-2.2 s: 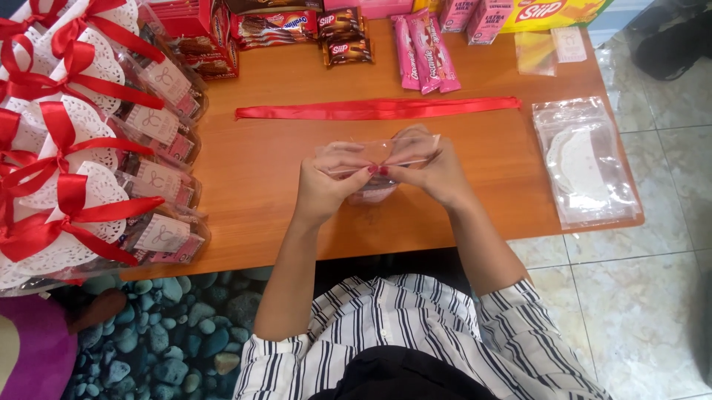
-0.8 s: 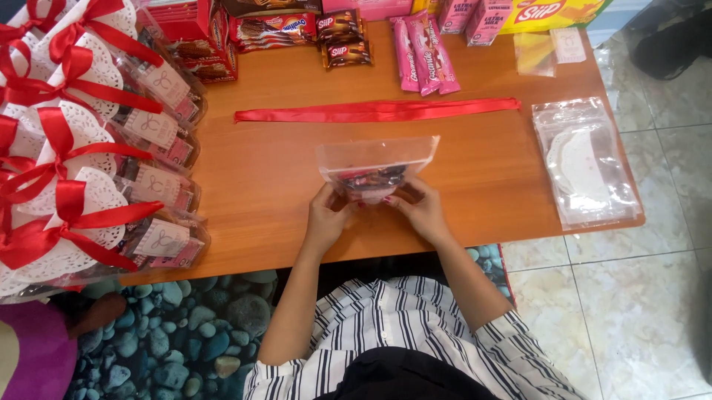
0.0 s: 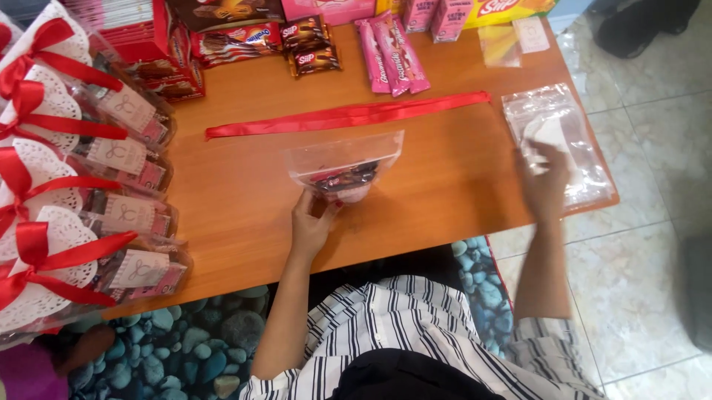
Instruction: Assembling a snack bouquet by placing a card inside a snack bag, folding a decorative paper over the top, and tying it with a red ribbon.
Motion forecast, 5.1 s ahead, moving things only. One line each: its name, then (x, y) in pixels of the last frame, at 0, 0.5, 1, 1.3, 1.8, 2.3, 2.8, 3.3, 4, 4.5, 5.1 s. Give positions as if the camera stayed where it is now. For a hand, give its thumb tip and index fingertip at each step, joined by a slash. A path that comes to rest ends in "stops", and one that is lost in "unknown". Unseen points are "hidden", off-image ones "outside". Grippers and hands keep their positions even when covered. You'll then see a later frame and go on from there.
clear zip bag of snacks: (346, 170) (349, 170) (349, 171) (348, 174) (335, 183) (335, 183) (335, 183) (335, 183) (335, 183) (331, 206) (331, 209)
folded white paper doily: (545, 136) (556, 147) (560, 145) (575, 133) (377, 246) (346, 267) (337, 234) (336, 219) (318, 154) (321, 177) (319, 183)
left hand: (344, 202)/(332, 197) (343, 202)/(334, 189) (341, 204)/(334, 192) (343, 204)/(333, 191) (314, 248)/(312, 231) (329, 261)/(299, 222) (329, 244)/(305, 224) (329, 226)/(311, 202) (297, 147)/(297, 149) (299, 156)/(306, 146) (297, 159)/(306, 148)
right hand: (514, 151)/(530, 141) (548, 170)/(585, 168) (551, 169)/(590, 161) (556, 160)/(581, 141) (418, 224)/(427, 221) (382, 257)/(399, 207) (401, 239)/(405, 210) (397, 222)/(404, 209) (376, 134)/(370, 129) (376, 144)/(372, 134) (376, 146)/(370, 136)

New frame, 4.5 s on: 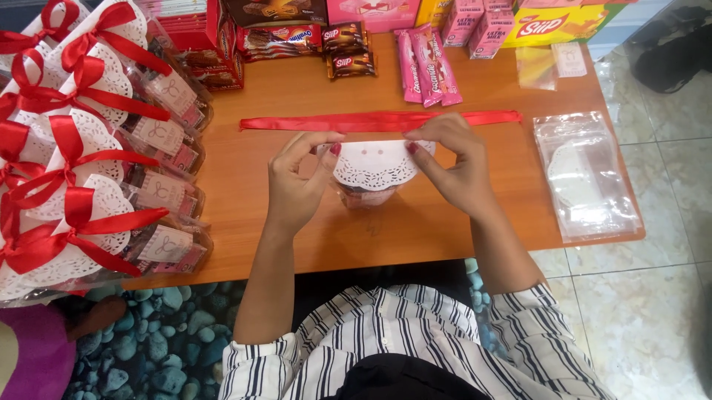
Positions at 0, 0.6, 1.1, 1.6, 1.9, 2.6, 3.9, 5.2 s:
left hand: (335, 149)/(343, 140) (332, 151)/(342, 142) (337, 157)/(340, 143) (358, 159)/(351, 136) (355, 157)/(353, 147) (361, 163)/(354, 148) (360, 168)/(349, 140) (245, 126)/(242, 128)
right hand: (408, 145)/(406, 134) (409, 147)/(404, 136) (408, 148)/(403, 137) (401, 151)/(405, 126) (396, 157)/(409, 121) (389, 160)/(396, 136) (395, 171)/(407, 150) (433, 162)/(430, 175)

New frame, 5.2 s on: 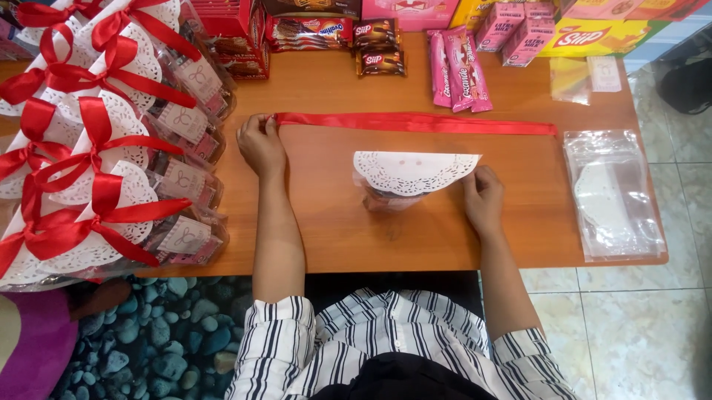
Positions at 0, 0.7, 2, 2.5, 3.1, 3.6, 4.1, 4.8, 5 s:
red satin ribbon: (414, 122) (410, 124) (413, 122) (413, 124) (411, 129) (426, 88) (420, 117) (436, 125) (479, 122)
left hand: (274, 120)/(271, 121) (269, 118)/(269, 118) (288, 123)/(285, 121) (299, 135)/(298, 136) (325, 137)/(323, 135) (406, 97)/(411, 80) (402, 116)/(404, 114) (403, 130)/(403, 117) (399, 162)/(392, 136)
right hand: (466, 170)/(460, 182) (464, 171)/(460, 181) (468, 173)/(463, 179) (467, 173)/(462, 180) (485, 152)/(478, 142) (437, 109)/(447, 61) (415, 123)/(421, 87) (426, 126)/(425, 122) (451, 118)/(449, 112)

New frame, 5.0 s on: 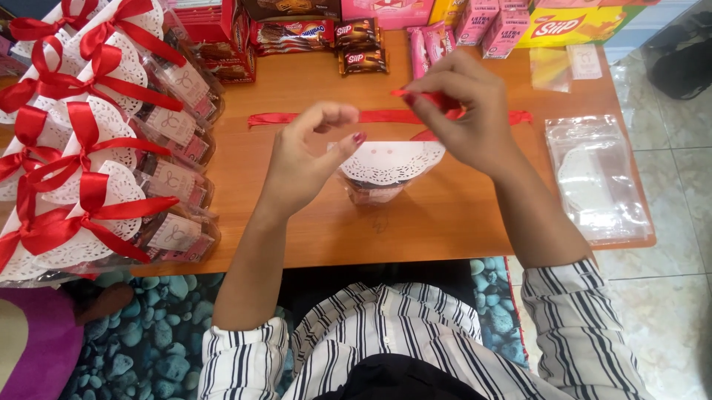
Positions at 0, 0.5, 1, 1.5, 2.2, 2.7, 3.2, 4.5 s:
red satin ribbon: (436, 102) (457, 138) (472, 126) (477, 126) (478, 126) (480, 125) (478, 125) (376, 198)
left hand: (361, 142)/(354, 118) (360, 150)/(361, 142) (361, 149)/(366, 144) (360, 148)/(365, 144) (361, 147)/(365, 142) (362, 147)/(361, 140) (373, 154)/(373, 152) (369, 271)/(354, 261)
right hand: (409, 99)/(405, 92) (431, 105)/(431, 99) (386, 142)/(384, 134) (381, 146)/(377, 146) (379, 149)/(377, 147) (384, 146)/(380, 143) (381, 148)/(376, 142) (393, 155)/(386, 141)

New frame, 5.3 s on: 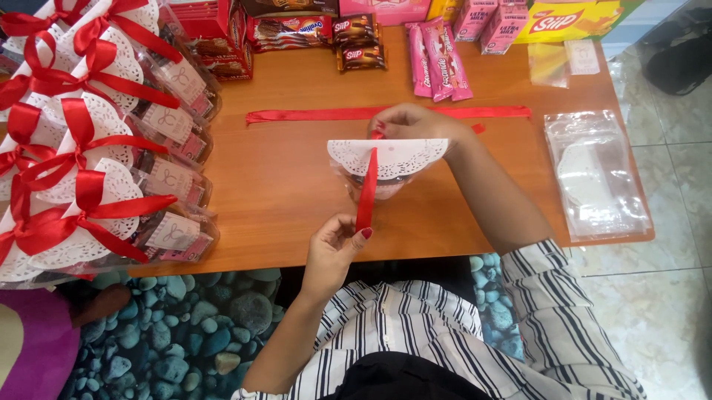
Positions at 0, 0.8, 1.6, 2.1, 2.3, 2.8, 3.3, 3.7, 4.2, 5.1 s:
folded white paper doily: (386, 157) (391, 154) (391, 154) (391, 154) (391, 154) (391, 154) (404, 155) stops
red satin ribbon: (367, 191) (465, 115) (483, 179) (440, 197) (432, 212) (431, 188) (449, 184) (442, 167) (378, 176) (376, 128)
left hand: (371, 232)/(369, 224) (360, 214)/(321, 192) (409, 247)/(412, 240) (422, 230)/(434, 213) (425, 228)/(421, 200) (420, 228)/(407, 199) (388, 137)/(390, 131) (387, 139)/(388, 140) (384, 139)/(385, 136) (390, 150)/(391, 147)
right hand: (378, 130)/(374, 140) (584, 115)/(580, 134) (544, 168)/(531, 111) (465, 221)/(463, 192) (426, 236)/(428, 200) (425, 222)/(427, 214) (470, 161)/(472, 163) (420, 123)/(416, 118) (397, 144)/(393, 142) (394, 148)/(390, 140)

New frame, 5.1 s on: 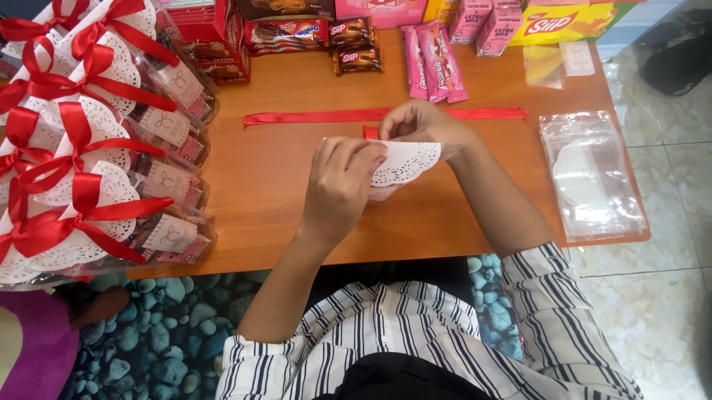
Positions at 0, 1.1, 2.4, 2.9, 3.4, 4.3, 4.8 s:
folded white paper doily: (400, 161) (380, 159) (380, 159) (379, 158) (381, 158) stops
red satin ribbon: (372, 132) (379, 188) (371, 183) (374, 188) (376, 212) (379, 200) (377, 199)
left hand: (385, 154)/(386, 151) (385, 231)/(387, 237) (373, 220)/(372, 211) (379, 232)/(374, 218) (381, 285)/(378, 273) (339, 198)/(335, 195) (370, 192)/(369, 180)
right hand: (390, 151)/(386, 144) (391, 158)/(398, 134) (395, 157)/(409, 116) (396, 157)/(411, 116) (395, 158)/(409, 118) (412, 179)/(413, 169) (387, 182)/(392, 172)

